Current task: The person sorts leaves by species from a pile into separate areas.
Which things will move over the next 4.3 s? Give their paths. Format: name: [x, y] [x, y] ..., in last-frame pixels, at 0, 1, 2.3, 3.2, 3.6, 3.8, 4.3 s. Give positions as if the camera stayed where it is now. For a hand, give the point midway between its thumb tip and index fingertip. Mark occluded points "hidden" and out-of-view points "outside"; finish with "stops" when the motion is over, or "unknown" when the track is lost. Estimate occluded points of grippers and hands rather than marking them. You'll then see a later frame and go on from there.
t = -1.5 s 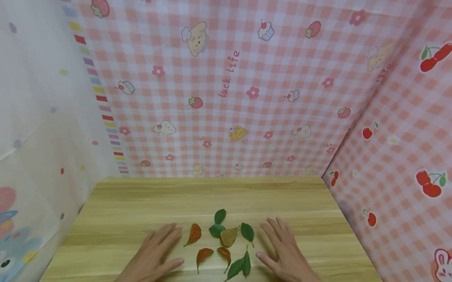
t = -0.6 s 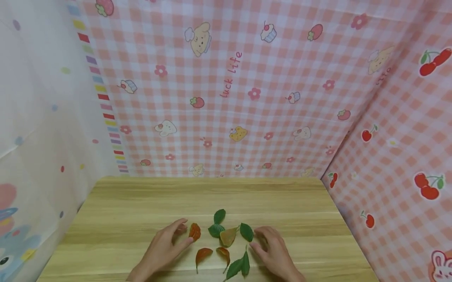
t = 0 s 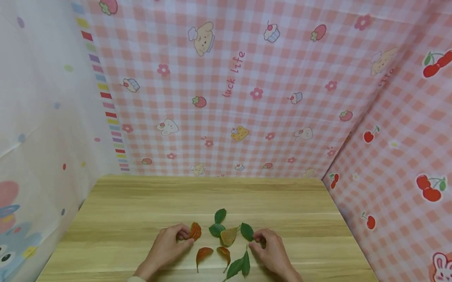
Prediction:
orange-red leaf: [196, 231] [195, 230] [181, 225] [156, 215] [148, 210] [142, 210] [136, 210]
left hand: [193, 234] [193, 236] [179, 229] [156, 218] [148, 213] [143, 213] [133, 212]

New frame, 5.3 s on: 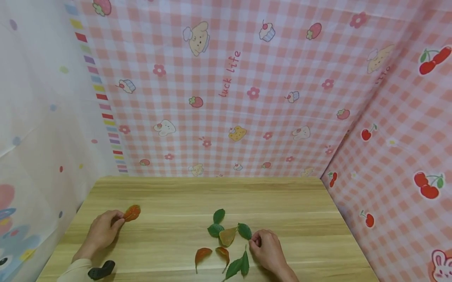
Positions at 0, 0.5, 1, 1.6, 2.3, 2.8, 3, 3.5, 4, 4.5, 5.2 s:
oval green leaf: [244, 231] [244, 231] [246, 230] [259, 219] [271, 210] [263, 211] stops
right hand: [249, 238] [250, 237] [252, 234] [264, 223] [275, 214] [265, 216] [263, 217] stops

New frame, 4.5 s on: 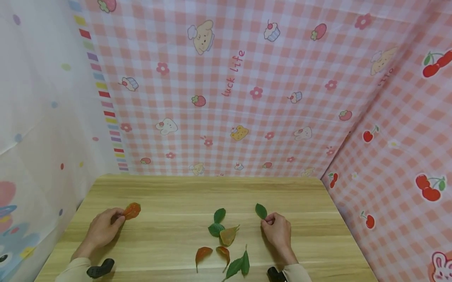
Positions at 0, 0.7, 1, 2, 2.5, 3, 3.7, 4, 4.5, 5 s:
left hand: [129, 210] [129, 208] [128, 206] [172, 208] [197, 219] [207, 238] [206, 245] [206, 248] [203, 248] [200, 244]
right hand: [262, 217] [262, 217] [263, 217] [251, 232] [242, 240] [240, 241] stops

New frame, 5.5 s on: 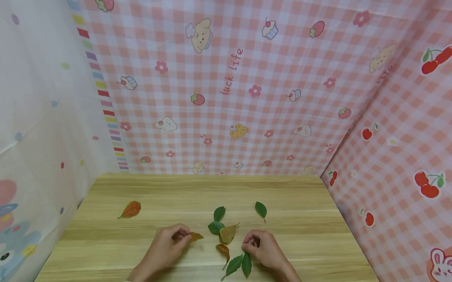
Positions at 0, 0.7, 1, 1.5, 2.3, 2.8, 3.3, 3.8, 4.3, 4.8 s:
curled orange-red leaf: [194, 237] [174, 224] [176, 222] [174, 222] [157, 217] [154, 215] [152, 214] [150, 212] stops
left hand: [193, 232] [179, 223] [177, 222] [177, 223] [157, 213] [153, 212] [149, 215] [147, 211] stops

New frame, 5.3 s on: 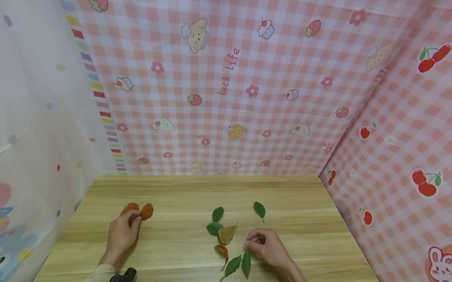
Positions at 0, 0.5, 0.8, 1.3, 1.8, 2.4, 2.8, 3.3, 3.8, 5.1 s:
narrow green leaf: [246, 263] [249, 247] [256, 226] [276, 209] [275, 212] [274, 212] stops
right hand: [244, 238] [255, 230] [266, 222] [279, 215] [279, 217] [277, 218] stops

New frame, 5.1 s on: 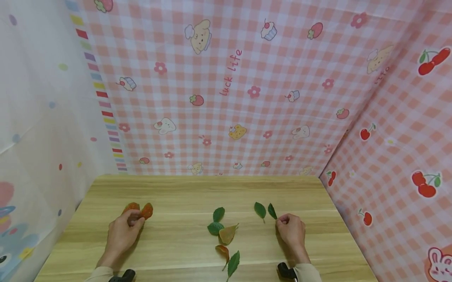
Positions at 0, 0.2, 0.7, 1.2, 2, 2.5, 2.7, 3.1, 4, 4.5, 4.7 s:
left hand: [146, 212] [145, 212] [145, 210] [168, 215] [203, 231] [216, 231] [218, 230] [222, 233] [223, 232] [215, 222] [208, 219]
right hand: [275, 218] [275, 217] [275, 217] [264, 222] [240, 242] [235, 248] stops

